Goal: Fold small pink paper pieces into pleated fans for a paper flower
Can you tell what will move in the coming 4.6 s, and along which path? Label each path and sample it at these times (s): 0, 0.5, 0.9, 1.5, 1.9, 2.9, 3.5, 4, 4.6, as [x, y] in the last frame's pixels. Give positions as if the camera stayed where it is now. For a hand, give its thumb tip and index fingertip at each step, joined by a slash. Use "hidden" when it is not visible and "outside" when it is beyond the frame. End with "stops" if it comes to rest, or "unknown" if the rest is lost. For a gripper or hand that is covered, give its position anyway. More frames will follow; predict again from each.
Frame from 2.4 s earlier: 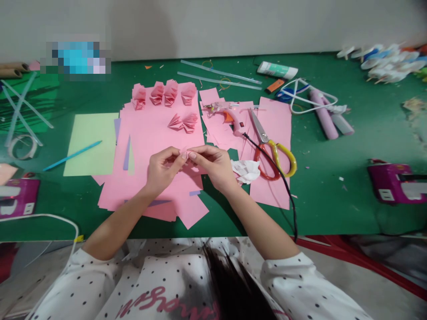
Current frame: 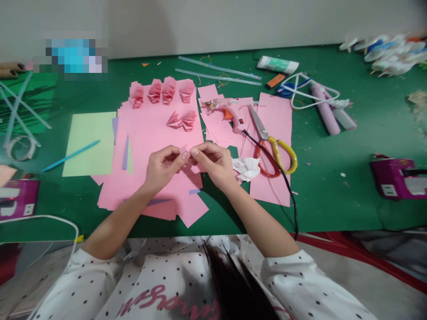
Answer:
right hand: [191, 151]/[190, 157] [188, 155]/[192, 159] [189, 153]/[193, 158] [188, 152]/[187, 156] [187, 156]/[188, 159] [184, 159]/[190, 161] [186, 153]/[189, 157] [184, 155]/[188, 158] [187, 151]/[190, 159]

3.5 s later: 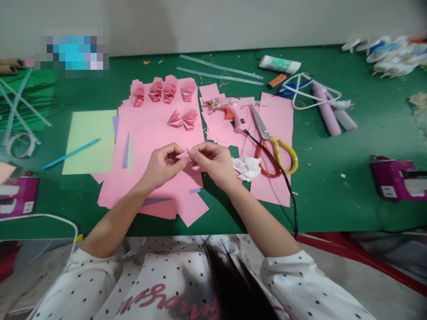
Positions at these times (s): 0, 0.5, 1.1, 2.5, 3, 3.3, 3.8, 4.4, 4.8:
right hand: [187, 152]/[189, 156] [185, 154]/[189, 157] [188, 150]/[190, 158] [187, 157]/[192, 156] [191, 149]/[190, 155] [189, 151]/[192, 157] [190, 148]/[197, 163] stops

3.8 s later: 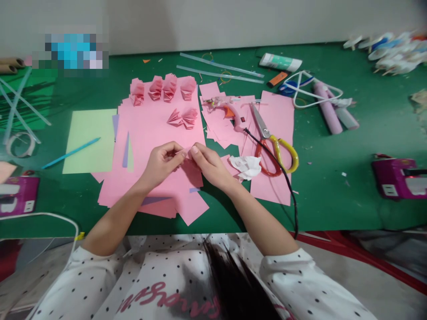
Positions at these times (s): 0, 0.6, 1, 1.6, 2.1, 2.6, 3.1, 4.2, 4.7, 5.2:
small pleated pink paper piece: [187, 154] [184, 156] [186, 155] [184, 155] [183, 156] [187, 152] [192, 153] [192, 162] stops
small pleated pink paper piece: hidden hidden hidden hidden hidden hidden [175, 120] [179, 132] [188, 147] [188, 149]
left hand: [192, 153]/[183, 160] [188, 158]/[177, 164] [190, 157]/[180, 165] [185, 152]/[179, 158] [186, 151]/[180, 159] [185, 144]/[181, 155] [178, 141]/[178, 131] [179, 140]/[178, 132] [193, 151]/[186, 145] [196, 153]/[188, 155]
right hand: [190, 147]/[197, 162] [185, 151]/[193, 165] [186, 149]/[193, 162] [184, 151]/[189, 162] [184, 151]/[190, 162] [193, 143]/[197, 155] [200, 145]/[206, 157] [196, 142]/[198, 139] [192, 145]/[193, 135] [194, 148]/[187, 146]

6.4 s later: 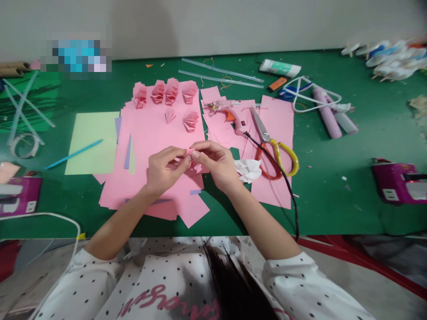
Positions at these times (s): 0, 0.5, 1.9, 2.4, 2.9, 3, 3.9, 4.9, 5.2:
left hand: [192, 156]/[191, 160] [192, 153]/[192, 156] [189, 148]/[184, 152] [190, 152]/[184, 157] [188, 148]/[182, 155] [188, 149]/[182, 156] [194, 156]/[185, 161] [188, 147]/[183, 152] [192, 149]/[188, 155]
right hand: [190, 155]/[191, 151] [191, 154]/[191, 151] [191, 151]/[190, 152] [190, 152]/[193, 159] [191, 150]/[191, 159] [191, 150]/[193, 161] [191, 152]/[193, 163] [191, 152]/[188, 143] [195, 153]/[188, 145]

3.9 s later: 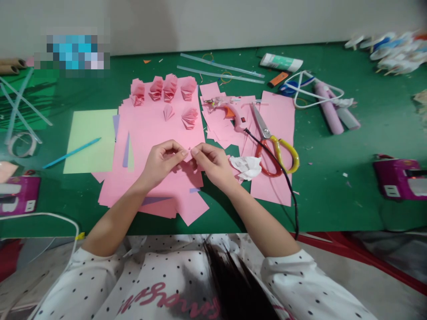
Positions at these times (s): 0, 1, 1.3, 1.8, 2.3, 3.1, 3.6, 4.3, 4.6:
left hand: [193, 153]/[184, 159] [187, 145]/[182, 150] [191, 146]/[187, 152] [191, 148]/[187, 151] [189, 149]/[189, 142] [196, 165]/[190, 162] [192, 162]/[190, 158] [192, 159]/[188, 156] [192, 159]/[189, 156]
right hand: [190, 149]/[193, 161] [190, 150]/[187, 140] [194, 151]/[187, 142] [192, 151]/[191, 150] [193, 153]/[195, 154] [192, 158]/[195, 158] [268, 148]/[273, 145] [275, 160]/[279, 161] [265, 159]/[273, 156]

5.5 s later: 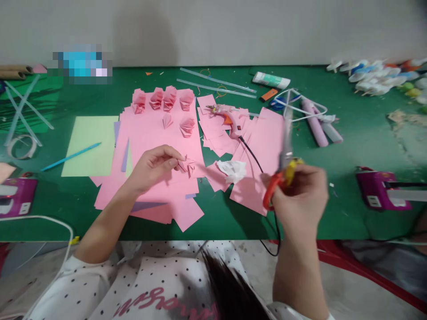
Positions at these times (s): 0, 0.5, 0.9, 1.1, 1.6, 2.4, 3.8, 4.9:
small pleated pink paper piece: [183, 164] [168, 167] [167, 168] [167, 168] [168, 165] [168, 165] [169, 165] [172, 164]
scissors with red and yellow handles: [285, 166] [213, 186] [209, 194] [209, 195] [207, 194] [205, 193] [204, 192] [219, 184]
left hand: [179, 161]/[182, 162] [165, 163]/[166, 166] [172, 164]/[170, 166] [172, 165]/[170, 166] [171, 162]/[169, 160] [175, 162]/[169, 159] [175, 159]/[166, 160] [173, 156]/[167, 155]
right hand: [264, 178]/[290, 172] [205, 203]/[217, 189] [199, 211]/[214, 194] [199, 210]/[213, 195] [198, 207]/[212, 195] [196, 205]/[210, 195] [196, 204]/[210, 196] [205, 197]/[222, 186]

